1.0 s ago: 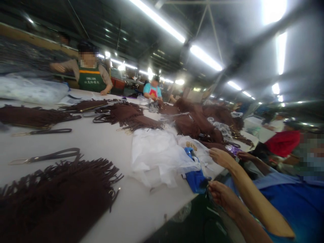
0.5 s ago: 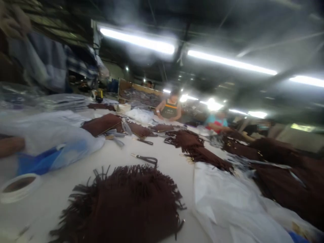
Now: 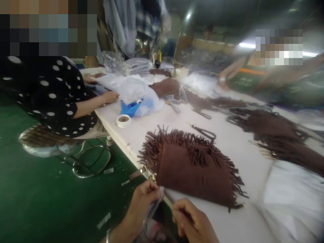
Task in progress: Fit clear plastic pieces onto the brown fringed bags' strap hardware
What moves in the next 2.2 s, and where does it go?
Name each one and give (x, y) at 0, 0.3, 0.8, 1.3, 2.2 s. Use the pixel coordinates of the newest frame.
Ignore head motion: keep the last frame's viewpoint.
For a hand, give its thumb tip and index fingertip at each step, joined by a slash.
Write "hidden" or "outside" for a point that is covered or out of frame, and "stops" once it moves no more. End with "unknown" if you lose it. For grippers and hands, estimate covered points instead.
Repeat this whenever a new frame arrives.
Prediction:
right hand: (172, 206)/(172, 215) (166, 193)/(163, 198) (167, 196)/(162, 197) (167, 194)/(162, 197) (164, 189)/(162, 187)

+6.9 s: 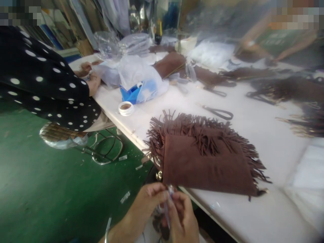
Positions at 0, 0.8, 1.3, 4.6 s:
right hand: (169, 199)/(172, 198) (169, 201)/(167, 189) (175, 204)/(169, 191) unknown

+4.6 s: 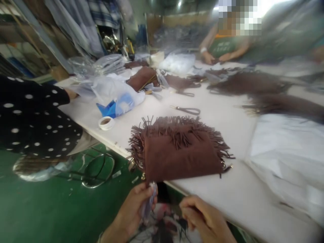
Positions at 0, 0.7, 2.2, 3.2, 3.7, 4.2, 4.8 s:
left hand: (156, 187)/(156, 189) (155, 186)/(156, 184) (155, 190)/(153, 192) (154, 185)/(151, 193) (153, 186)/(152, 193) (153, 186)/(153, 191) (151, 184)/(151, 189)

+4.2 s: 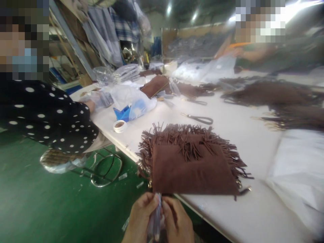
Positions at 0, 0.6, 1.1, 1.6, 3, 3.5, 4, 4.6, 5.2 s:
brown fringed suede bag: (192, 163) (192, 163) (192, 163) (194, 165) (186, 141) stops
clear plastic strap sleeve: (156, 217) (153, 215) (150, 215) (150, 210) hidden hidden (171, 175) stops
clear plastic strap sleeve: hidden hidden hidden hidden hidden hidden hidden (301, 207) (319, 215)
left hand: (159, 195)/(159, 200) (157, 193)/(157, 198) (158, 192)/(156, 199) (145, 191)/(149, 199) unknown
right hand: (166, 205)/(162, 202) (159, 199)/(157, 200) unknown

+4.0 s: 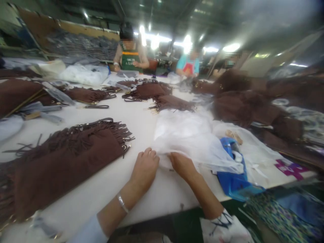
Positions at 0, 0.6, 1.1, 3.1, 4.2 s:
clear plastic strap sleeve: hidden (162, 160) (159, 162) outside outside
left hand: (155, 161)/(159, 159) (152, 161)/(156, 158) (148, 165)/(156, 157) outside outside

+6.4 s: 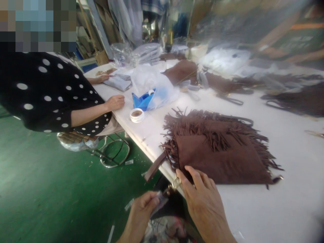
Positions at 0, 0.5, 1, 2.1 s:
clear plastic strap sleeve: (158, 201) (168, 194) (175, 185) (168, 208)
left hand: (160, 197)/(162, 197) (170, 183)/(173, 181) (175, 179)/(178, 179) (175, 189)/(171, 190)

